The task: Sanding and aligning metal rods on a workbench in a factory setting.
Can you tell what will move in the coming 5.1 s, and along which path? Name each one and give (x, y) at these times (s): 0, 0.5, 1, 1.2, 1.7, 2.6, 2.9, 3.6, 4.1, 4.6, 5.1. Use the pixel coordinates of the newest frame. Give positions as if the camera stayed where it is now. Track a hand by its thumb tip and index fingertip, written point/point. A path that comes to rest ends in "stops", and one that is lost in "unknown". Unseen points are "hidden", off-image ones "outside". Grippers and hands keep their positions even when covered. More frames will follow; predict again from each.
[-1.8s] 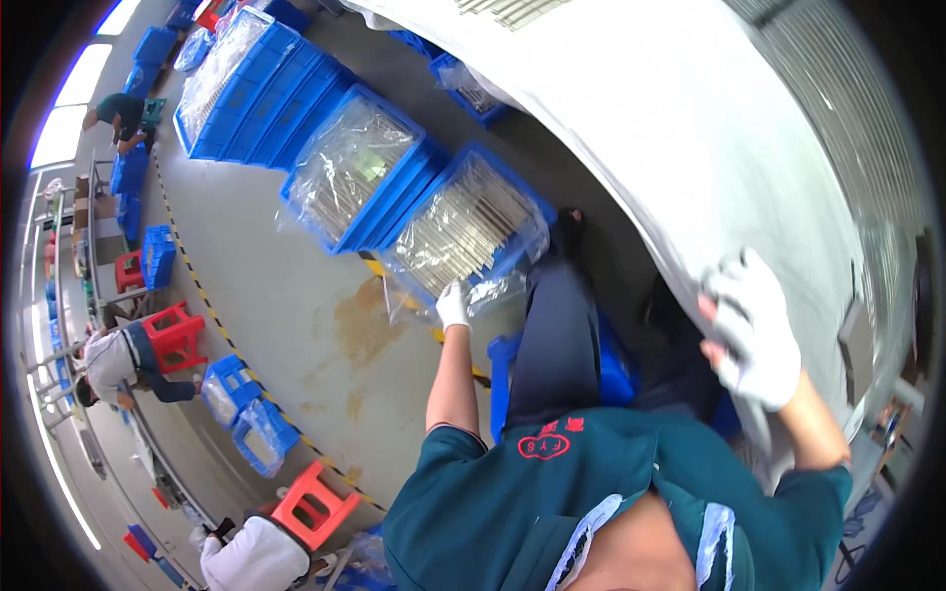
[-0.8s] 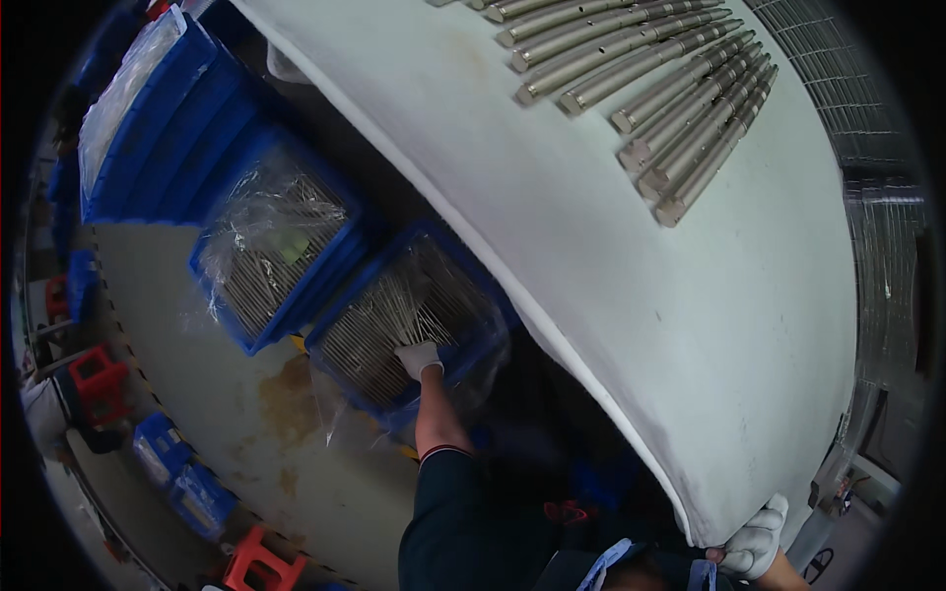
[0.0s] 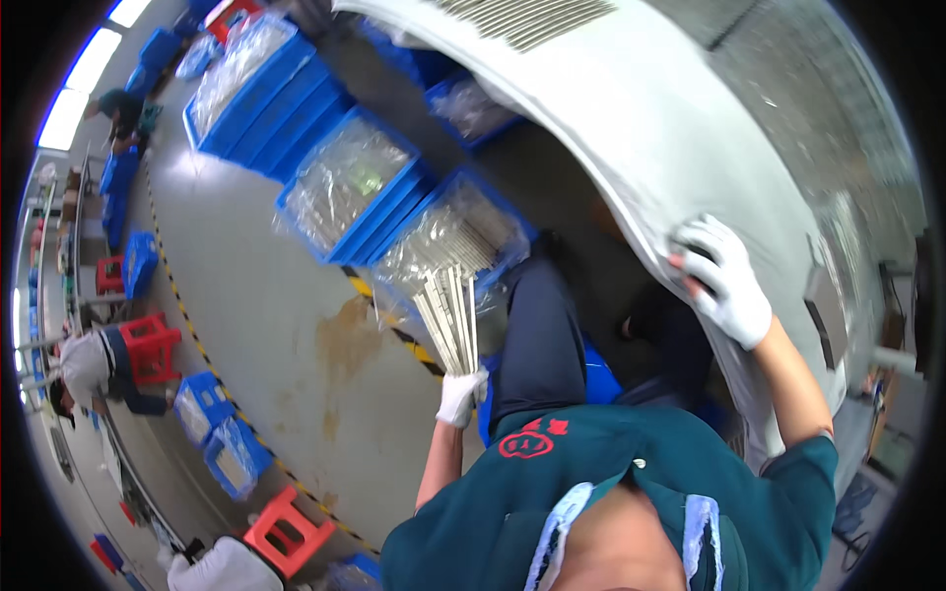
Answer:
first bundle of metal rods: (451, 322) (826, 339) (852, 335) (855, 328) (846, 337) (848, 337) (845, 332) (809, 394) (784, 351) (769, 353) (776, 352)
brown sanding pad: (820, 295) (820, 295) (820, 295) (820, 295) (820, 295) (838, 264) stops
brown sanding pad: (834, 340) (834, 340) (834, 340) (834, 340) (833, 339) (847, 362) stops
left hand: (485, 371)/(480, 367) (710, 352)/(724, 312) (799, 339)/(813, 257) (821, 336)/(834, 254) (827, 293)/(833, 263) (830, 296)/(838, 268) (829, 292)/(834, 263) (771, 422)/(793, 421) (781, 350)/(788, 297) (766, 345)/(780, 287) (749, 263)/(746, 228)
right hand: (691, 283)/(679, 261) (795, 427)/(808, 287) (820, 310)/(825, 265) (782, 323)/(799, 262) (800, 334)/(836, 293) (808, 280)/(839, 244) (779, 357)/(790, 320) (813, 329)/(801, 331) (790, 308)/(782, 302) (790, 312)/(810, 296) (745, 334)/(760, 292)

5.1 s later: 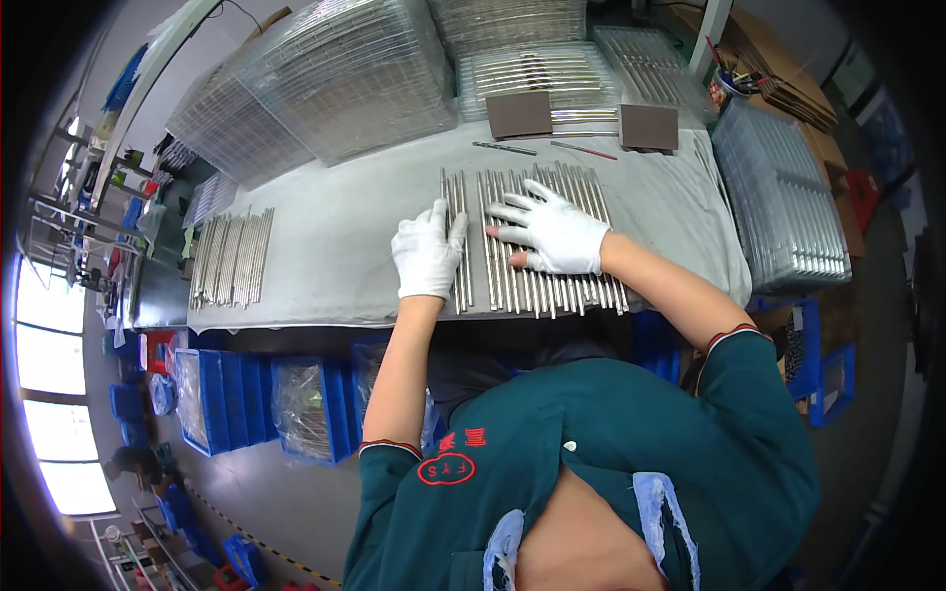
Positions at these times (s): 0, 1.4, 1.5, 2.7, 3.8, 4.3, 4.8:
first bundle of metal rods: (535, 244) (551, 239) (550, 239) (552, 258) stops
left hand: (467, 221)/(442, 206) (613, 319)/(603, 249) (613, 317)/(602, 247) (454, 346)/(442, 332) (437, 411)/(437, 440) (430, 425)/(431, 444) (428, 413)/(431, 414)
right hand: (517, 260)/(496, 222) (516, 130)/(499, 149) (518, 128)/(500, 147) (550, 184)/(535, 159) (484, 321)/(425, 279) (464, 316)/(412, 279) (454, 308)/(408, 273)

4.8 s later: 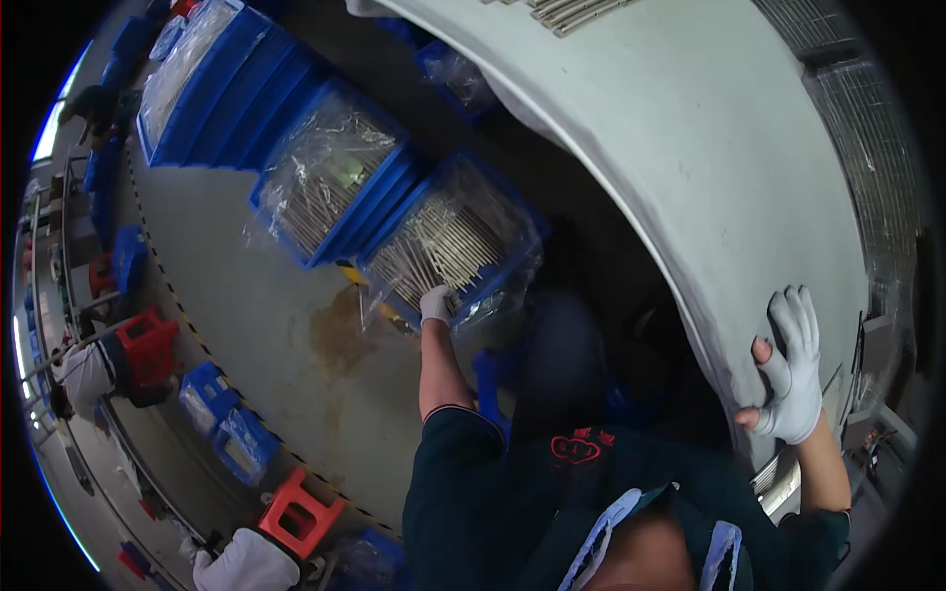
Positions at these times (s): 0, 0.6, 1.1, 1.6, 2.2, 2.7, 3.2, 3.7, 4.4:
first bundle of metal rods: (778, 482) (778, 482) (778, 482) (778, 482) (778, 482) (778, 482) (788, 463) (788, 446) (787, 443)
second bundle of metal rods: (415, 272) (460, 351) (889, 361) (859, 362) (772, 355) (768, 357) (770, 341) (771, 341) (773, 333)
left hand: (450, 290)/(452, 293) (507, 434)/(504, 413) (822, 372)/(845, 330) (874, 403)/(905, 338) (709, 362)/(758, 351) (785, 369)/(813, 285) (758, 277)/(769, 208) (751, 257)/(773, 234) (752, 192)/(749, 156)
right hand: (734, 423)/(754, 336) (743, 412)/(773, 303) (886, 414)/(900, 354) (784, 395)/(817, 307) (792, 313)/(793, 299) (792, 311)/(792, 281) (761, 417)/(784, 353) (757, 464)/(782, 412) (826, 456)/(846, 430)

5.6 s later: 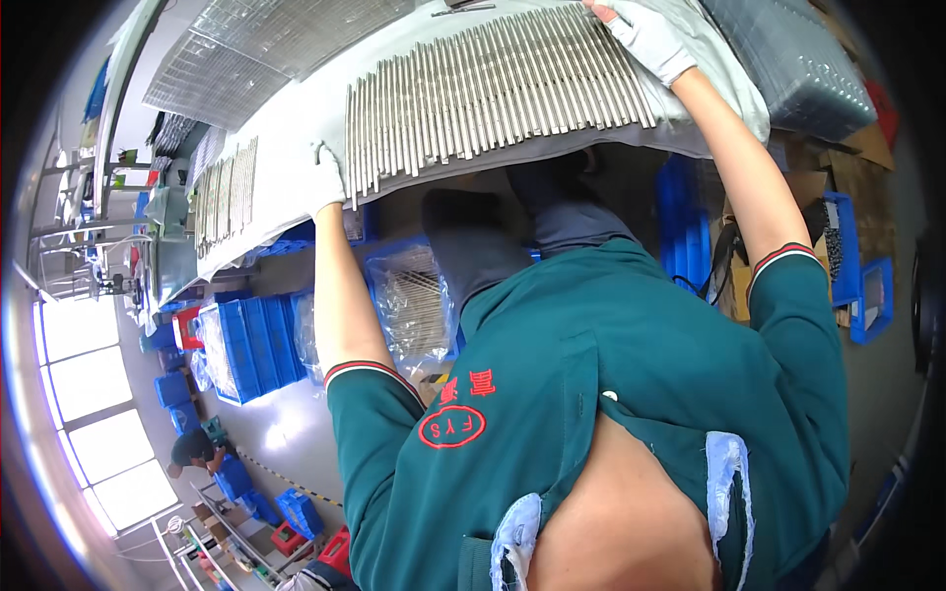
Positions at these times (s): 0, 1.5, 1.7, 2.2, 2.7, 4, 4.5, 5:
left hand: (322, 147)/(318, 141) (328, 153)/(325, 149) (331, 152)/(329, 149) (333, 150)/(330, 146) (424, 53)/(423, 49) (422, 222)/(380, 171) (433, 205)/(395, 145) (424, 194)/(393, 146)
right hand: (601, 7)/(597, 1) (625, 5)/outside (627, 11)/(621, 5) (626, 11)/(618, 5) (591, 58)/(585, 45) (458, 6)/(449, 14) (355, 32)/(355, 69) (342, 26)/(339, 66)

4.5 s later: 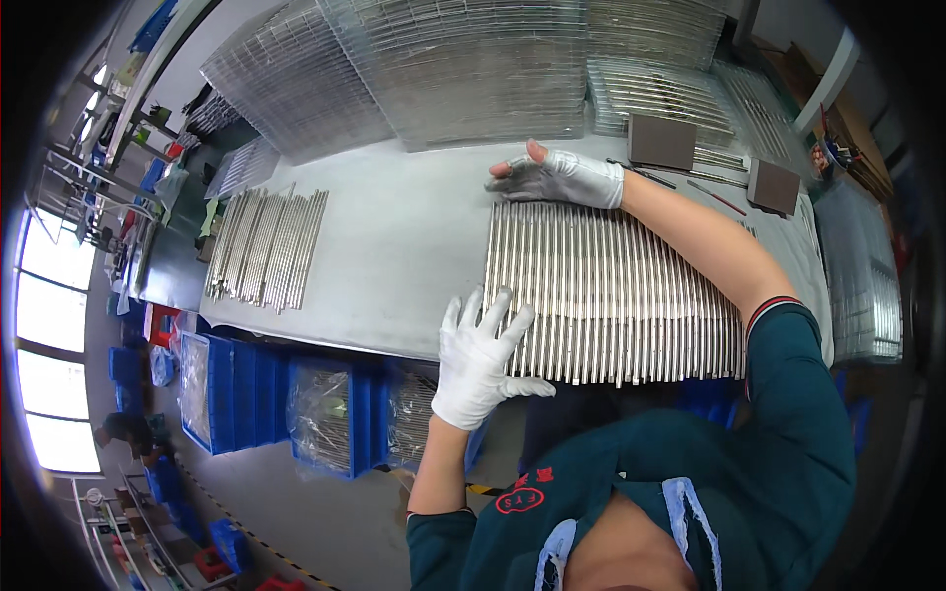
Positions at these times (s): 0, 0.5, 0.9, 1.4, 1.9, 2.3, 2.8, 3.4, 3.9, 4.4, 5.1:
first bundle of metal rods: (680, 298) (680, 298) (680, 298) (680, 298) (692, 297) (689, 296) (700, 296) (696, 302) (703, 304) (706, 309) (708, 311)
left hand: (552, 391)/(525, 305) (548, 379)/(527, 310) (618, 395)/(618, 311) (606, 392)/(614, 313) (658, 391)/(680, 323) (669, 390)/(692, 325) (714, 387)/(738, 330) (746, 394)/(767, 350) (742, 410)/(764, 355) (624, 403)/(609, 325) (652, 398)/(652, 319)
right hand: (530, 138)/(490, 172) (522, 123)/(475, 160) (576, 141)/(526, 176) (593, 125)/(552, 145) (641, 140)/(600, 154) (620, 152)/(582, 171) (685, 156)/(649, 172) (735, 170)/(696, 178) (726, 196)/(702, 187) (665, 199)/(643, 178) (706, 167)/(649, 175)

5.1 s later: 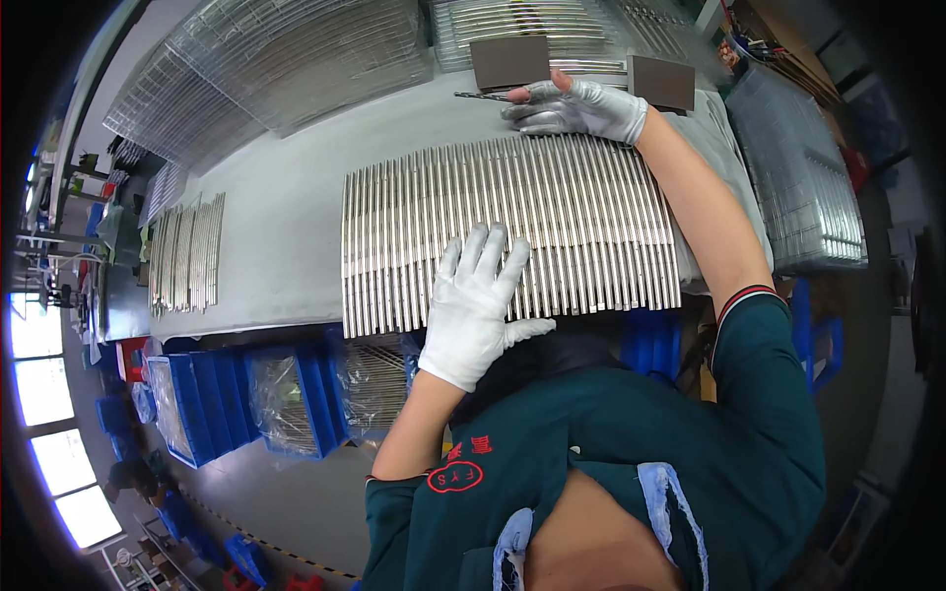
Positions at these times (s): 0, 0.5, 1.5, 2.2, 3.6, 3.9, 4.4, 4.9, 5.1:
left hand: (547, 326)/(522, 242) (550, 323)/(519, 237) (415, 247)/(375, 211) (415, 246)/(380, 203) (596, 356)/(607, 344) (660, 309)/(668, 316) (656, 305)/(659, 301) (656, 306)/(652, 300) (653, 305)/(650, 298)
right hand: (557, 73)/(512, 99) (618, 73)/(559, 94) (585, 252)/(553, 195) (554, 238)/(511, 165) (676, 209)/(675, 171) (664, 246)/(649, 211) (659, 257)/(647, 220) stops

